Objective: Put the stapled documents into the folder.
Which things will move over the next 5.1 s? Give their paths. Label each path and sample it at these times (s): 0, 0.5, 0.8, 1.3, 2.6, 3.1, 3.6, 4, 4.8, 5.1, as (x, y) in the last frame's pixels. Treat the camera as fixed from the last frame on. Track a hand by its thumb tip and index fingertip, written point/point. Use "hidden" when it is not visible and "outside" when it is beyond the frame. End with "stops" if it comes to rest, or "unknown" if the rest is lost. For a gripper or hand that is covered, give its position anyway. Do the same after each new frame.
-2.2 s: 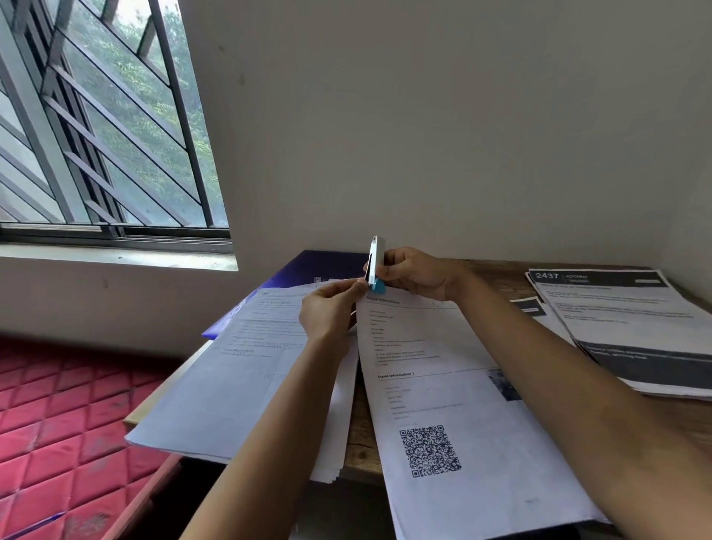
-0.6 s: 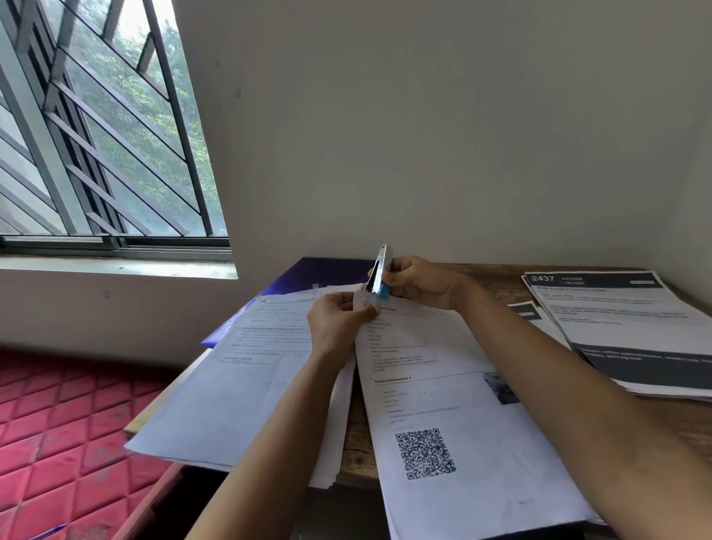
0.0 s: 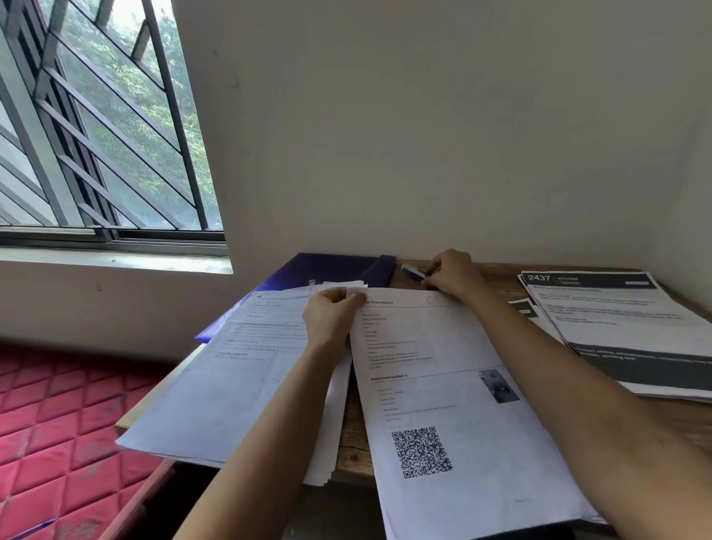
small silver and blue stapler: (417, 274) hidden hidden hidden (441, 297) (441, 297) (441, 297) hidden hidden hidden
white document with QR code and photo: (442, 401) (443, 399) (457, 381) (366, 313) (221, 400) (246, 376) stops
document with dark header 3638: (534, 316) (534, 316) (534, 316) (534, 316) (534, 316) (486, 385) (485, 382) (470, 322) (466, 254) (468, 249)
left hand: (363, 294)/(363, 295) (358, 289)/(361, 288) (352, 279)/(356, 277) (289, 213)/(298, 239) (366, 306)/(361, 304) (435, 344)/(404, 320) (420, 341)/(416, 332) (403, 281)/(410, 262) (413, 237)/(410, 215) (408, 231)/(410, 210)
right hand: (424, 284)/(427, 274) (427, 259)/(437, 265) (470, 226)/(466, 264) (419, 276)/(406, 270) (496, 317)/(503, 314) (538, 372)/(562, 363) (528, 382)/(558, 359) (532, 310)/(527, 307) (538, 264)/(526, 246) (540, 260)/(527, 243)

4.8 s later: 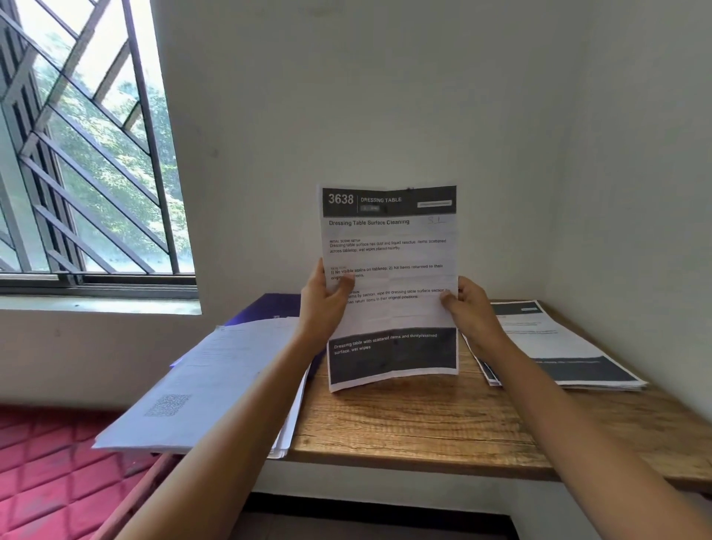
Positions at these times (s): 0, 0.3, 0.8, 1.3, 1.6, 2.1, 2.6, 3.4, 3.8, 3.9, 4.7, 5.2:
document with dark header 3638: (390, 286) (391, 282) (394, 296) (395, 353) (400, 373) (408, 398) (409, 408) (393, 395) (380, 370) (372, 358) (346, 328) (381, 376)
left hand: (351, 274)/(348, 258) (348, 270)/(348, 255) (350, 282)/(357, 277) (321, 259)/(329, 249) (328, 284)/(338, 274) (354, 309)/(367, 311) (359, 310)/(367, 322) (328, 303)/(341, 308) (305, 294)/(312, 297) (297, 294)/(302, 294) (260, 295)/(264, 294) (307, 307)/(314, 305)
right hand: (442, 293)/(434, 280) (443, 290)/(434, 278) (450, 305)/(437, 294) (453, 353)/(437, 346) (456, 356)/(455, 351) (355, 296)/(351, 290) (351, 297)/(349, 300) (416, 306)/(415, 304) (413, 314)/(410, 316) (413, 322)/(409, 325) (455, 348)/(444, 341) (419, 292)/(416, 278)

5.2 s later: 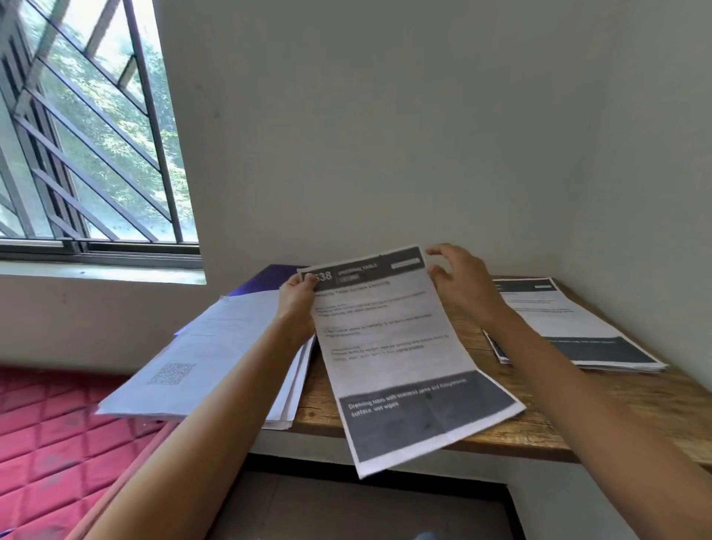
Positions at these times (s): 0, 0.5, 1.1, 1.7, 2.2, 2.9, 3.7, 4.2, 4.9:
small silver and blue stapler: hidden hidden (375, 290) (372, 284) (353, 278) (348, 286) (352, 283) (388, 287) hidden
document with dark header 3638: (389, 351) (418, 377) (425, 393) (420, 389) (420, 386) (418, 388) (419, 392) (419, 390) (409, 344)
left hand: (313, 278)/(320, 277) (348, 285)/(359, 281) (344, 304)/(343, 308) (344, 306)/(343, 308) (342, 301)/(337, 306) (344, 298)/(339, 304) (359, 315)/(345, 310) (348, 308)/(345, 308) (324, 256)/(328, 256)
right hand: (431, 265)/(428, 250) (387, 278)/(379, 281) (385, 292)/(380, 285) (382, 290)/(380, 287) (355, 282)/(351, 280) (350, 293)/(345, 292) (352, 289)/(345, 287) (396, 299)/(390, 285) (433, 230)/(419, 260)

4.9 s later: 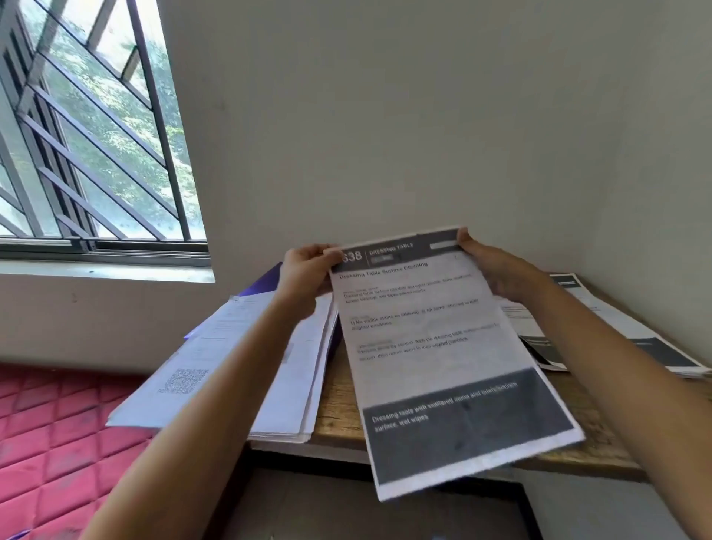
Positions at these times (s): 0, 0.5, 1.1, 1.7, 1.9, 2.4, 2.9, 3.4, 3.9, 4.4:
document with dark header 3638: (431, 347) (320, 294) (262, 343) (266, 346) (267, 347) (277, 350) (301, 347) (296, 353) (293, 349) (353, 222)
stack of white printed papers: (311, 406) (311, 406) (311, 406) (311, 406) (239, 438) (252, 441) (281, 457) (283, 459) (279, 449) (357, 331)
left hand: (339, 255)/(343, 255) (263, 234)/(267, 248) (211, 315)/(215, 310) (230, 311)/(214, 318) (228, 319)/(218, 322) (228, 333)/(218, 335) (249, 330)/(255, 325) (252, 326)/(244, 315) (249, 325)/(252, 320) (306, 208)/(293, 201)
right hand: (455, 226)/(438, 258) (369, 292)/(357, 284) (303, 338)/(324, 312) (313, 338)/(344, 316) (312, 341)/(338, 320) (325, 334)/(334, 327) (360, 345)/(350, 334) (357, 337)/(346, 325) (355, 336)/(344, 323) (413, 234)/(411, 214)

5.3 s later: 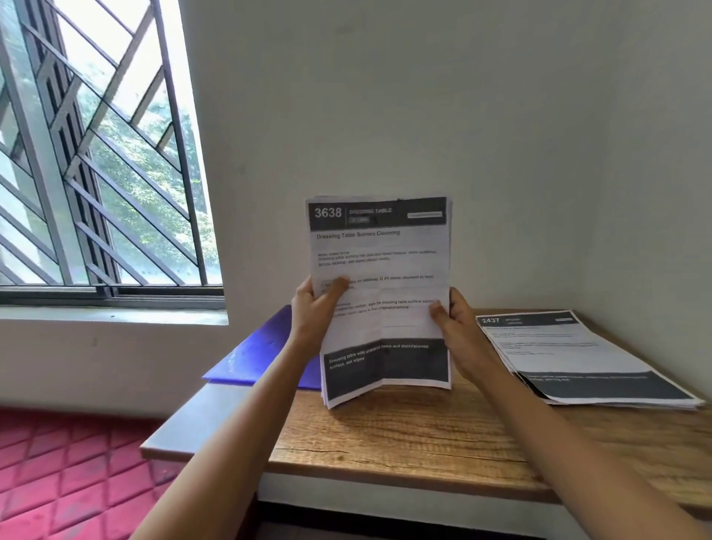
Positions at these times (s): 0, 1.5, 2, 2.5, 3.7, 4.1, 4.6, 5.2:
document with dark header 3638: (382, 297) (398, 375) (407, 382) (423, 386) (458, 369) stops
stack of white printed papers: (327, 395) (444, 425) (423, 440) (459, 444) stops
document with dark header 2437: (570, 356) (570, 356) (570, 356) (570, 356) (586, 351) (566, 349) (560, 273) (555, 282)
left hand: (348, 276)/(345, 276) (339, 360)/(332, 348) (342, 380)/(345, 373) (361, 352)/(353, 344) (520, 326)/(512, 336) (524, 359)/(513, 350) (501, 287)/(504, 276) (515, 313)/(508, 295)
right hand: (431, 304)/(426, 290) (447, 355)/(443, 356) (457, 382)/(457, 379) (464, 357)/(482, 356) (530, 357)/(536, 361) (547, 353)/(545, 363) (612, 274)/(602, 282) (606, 306)/(596, 298)

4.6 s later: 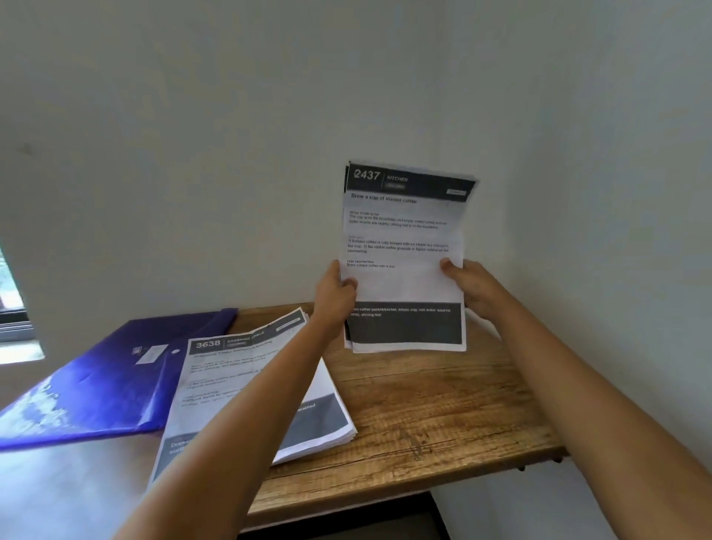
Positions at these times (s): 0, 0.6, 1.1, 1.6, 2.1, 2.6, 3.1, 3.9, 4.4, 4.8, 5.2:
document with dark header 2437: (405, 258) (400, 266) (398, 267) (397, 270) (369, 303) (329, 361) (291, 402) (289, 410) (292, 421) stops
left hand: (350, 277)/(352, 266) (362, 303)/(354, 286) (347, 279)/(341, 273) (352, 308)/(345, 289) (301, 246)/(316, 250) (257, 296)/(263, 283) (201, 310)/(213, 296) (201, 326)/(209, 323) (207, 333)/(216, 328) (204, 337)/(214, 332) (204, 336)/(214, 334)
right hand: (441, 256)/(437, 263) (439, 286)/(433, 279) (449, 284)/(442, 277) (442, 293)/(433, 292) (405, 309)/(409, 310) (385, 316)/(369, 317) (334, 330)/(320, 326) (325, 326)/(315, 327) (320, 309)/(315, 303) (319, 310)/(313, 302) (316, 310)/(314, 311)

